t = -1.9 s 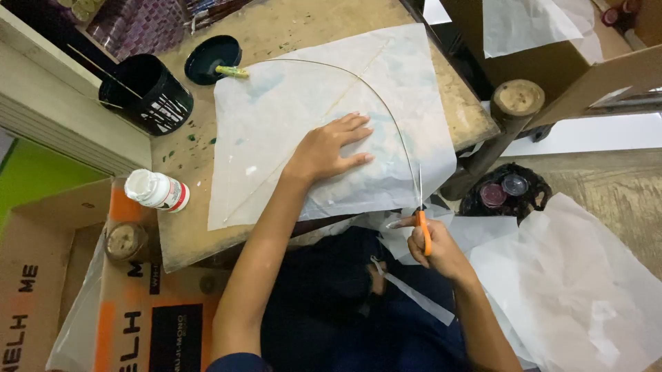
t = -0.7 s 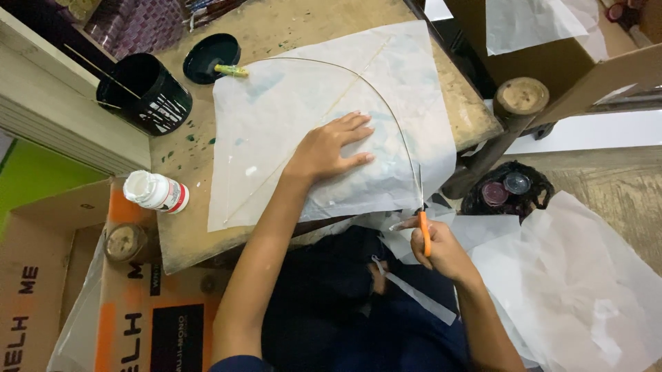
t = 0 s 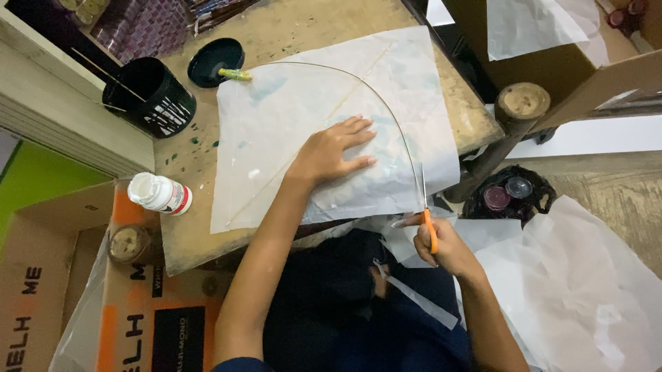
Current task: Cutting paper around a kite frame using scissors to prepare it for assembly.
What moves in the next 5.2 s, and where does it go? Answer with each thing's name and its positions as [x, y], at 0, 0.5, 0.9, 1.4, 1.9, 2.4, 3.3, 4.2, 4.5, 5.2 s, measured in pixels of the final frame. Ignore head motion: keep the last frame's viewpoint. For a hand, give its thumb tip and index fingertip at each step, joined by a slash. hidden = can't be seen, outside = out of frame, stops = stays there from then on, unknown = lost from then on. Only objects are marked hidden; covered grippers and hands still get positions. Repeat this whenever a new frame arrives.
left hand: [375, 162]/[375, 137] [374, 162]/[375, 138] [375, 162]/[374, 137] [374, 176]/[375, 147] [375, 182]/[374, 154] [375, 171]/[377, 148] [385, 179]/[387, 149] [385, 186]/[387, 154] [384, 190]/[386, 157] [384, 198]/[388, 164]
right hand: [417, 228]/[399, 227] [411, 226]/[406, 241] [424, 229]/[406, 231] [422, 237]/[400, 233] [420, 234]/[397, 231] [420, 232]/[406, 248] [419, 237]/[407, 238] [414, 240]/[411, 255] [415, 238]/[422, 259] [411, 243]/[413, 261]

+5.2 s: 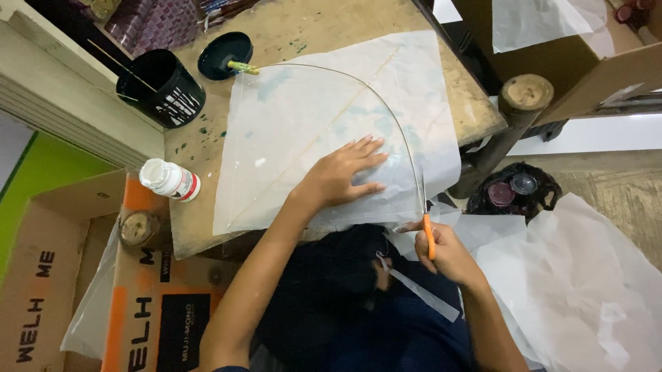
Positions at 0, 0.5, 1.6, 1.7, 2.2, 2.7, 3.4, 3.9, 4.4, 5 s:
white kite paper sheet: [340, 136] [338, 146] [337, 146] [336, 147] stops
bamboo kite frame: [329, 127] [328, 135] [328, 135] [327, 137] stops
left hand: [386, 189]/[391, 156] [382, 186]/[387, 156] [382, 192]/[386, 161] [382, 196]/[386, 162] [381, 190]/[387, 162] [389, 184]/[394, 145] [388, 189]/[393, 154] [389, 190]/[393, 154] [388, 191]/[393, 154] [386, 215]/[392, 155]
right hand: [412, 233]/[414, 252] [411, 232]/[416, 252] [410, 234]/[420, 249] [413, 234]/[423, 250] [415, 236]/[423, 254] [411, 239]/[424, 253] [415, 231]/[424, 251] [415, 238]/[428, 252] [423, 224]/[431, 249] [425, 243]/[419, 254]

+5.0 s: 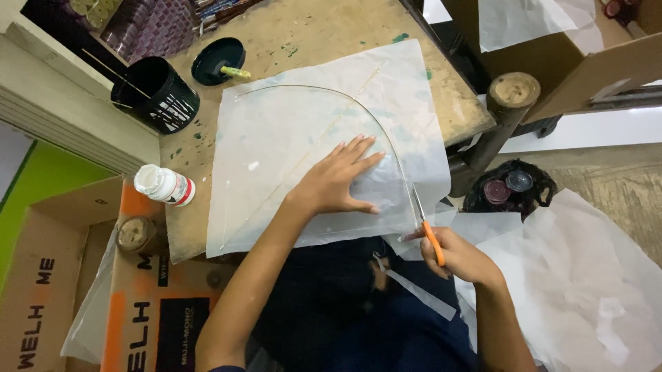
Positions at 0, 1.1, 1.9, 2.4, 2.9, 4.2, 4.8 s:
orange-handled scissors: [424, 222] [421, 215] [421, 212] [418, 206] [417, 201] [415, 204] [412, 204]
left hand: [379, 215]/[384, 155] [371, 206]/[383, 157] [376, 206]/[383, 156] [381, 202]/[384, 155] [378, 204]/[384, 155] [379, 179]/[380, 147] [381, 184]/[381, 151]
right hand: [418, 241]/[413, 253] [424, 231]/[407, 243] [422, 229]/[402, 236] [417, 222]/[394, 226] [418, 216]/[392, 221] [408, 223]/[391, 227] [402, 220]/[392, 236]

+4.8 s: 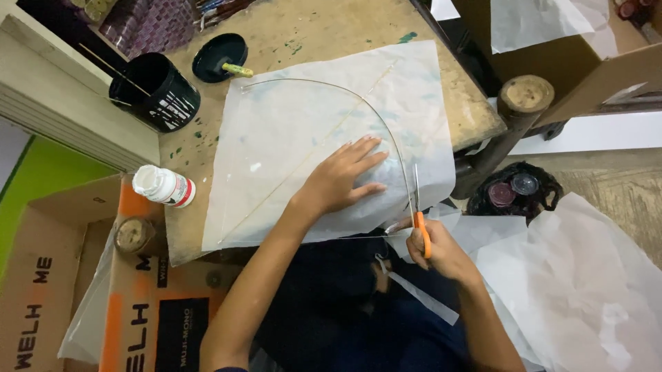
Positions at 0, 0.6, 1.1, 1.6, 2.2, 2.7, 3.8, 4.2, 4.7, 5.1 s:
right hand: [408, 228]/[397, 242] [412, 227]/[395, 233] [410, 228]/[396, 239] [409, 224]/[411, 248] [410, 223]/[418, 245] [410, 228]/[415, 250] [421, 216]/[404, 229] [415, 214]/[404, 228] [420, 217]/[405, 225] [417, 220]/[407, 231]

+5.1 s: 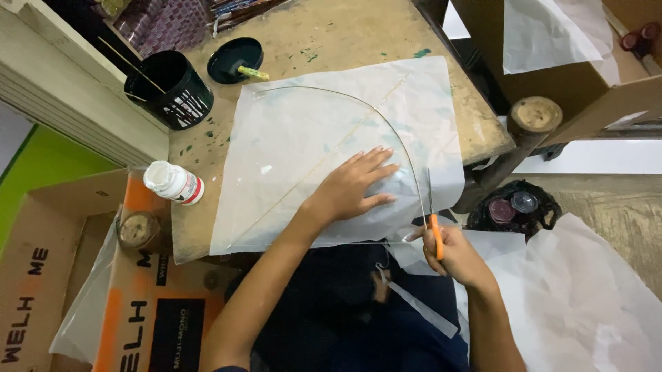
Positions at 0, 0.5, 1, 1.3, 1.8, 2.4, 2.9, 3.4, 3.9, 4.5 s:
orange-handled scissors: [432, 214] [430, 209] [428, 205] [428, 205] [427, 202] [430, 203] [428, 204] [427, 198] [426, 199] [434, 202]
left hand: [396, 200]/[400, 166] [397, 201]/[402, 167] [397, 201]/[402, 165] [396, 201]/[402, 165] [397, 205]/[402, 167] [402, 216]/[407, 173] [369, 181]/[362, 136] [373, 184]/[363, 139] [383, 191]/[376, 144] [390, 214]/[395, 150]
right hand: [424, 230]/[413, 241] [419, 219]/[411, 245] [415, 220]/[419, 242] [420, 220]/[407, 231] [414, 217]/[423, 243] [416, 218]/[417, 239] [422, 218]/[402, 226] [417, 210]/[423, 239] [410, 210]/[422, 246] [420, 218]/[431, 244]

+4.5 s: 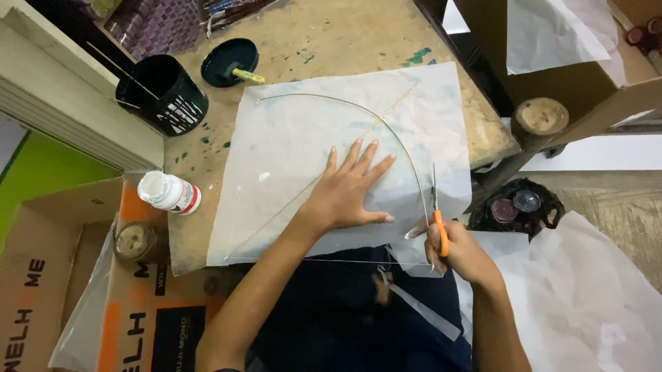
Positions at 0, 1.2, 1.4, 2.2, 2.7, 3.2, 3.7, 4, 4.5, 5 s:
bamboo kite frame: [339, 158] [332, 169] stops
left hand: [392, 222]/[396, 156] [401, 197]/[389, 154] [401, 201]/[397, 160] [401, 199]/[396, 161] [397, 193]/[394, 161] stops
right hand: [423, 226]/[435, 253] [429, 218]/[408, 238] [428, 219]/[422, 264] [425, 222]/[425, 270] [420, 224]/[436, 265] [423, 227]/[429, 261] [419, 222]/[436, 262] [421, 225]/[436, 263] [420, 224]/[438, 261] [416, 221]/[432, 254]

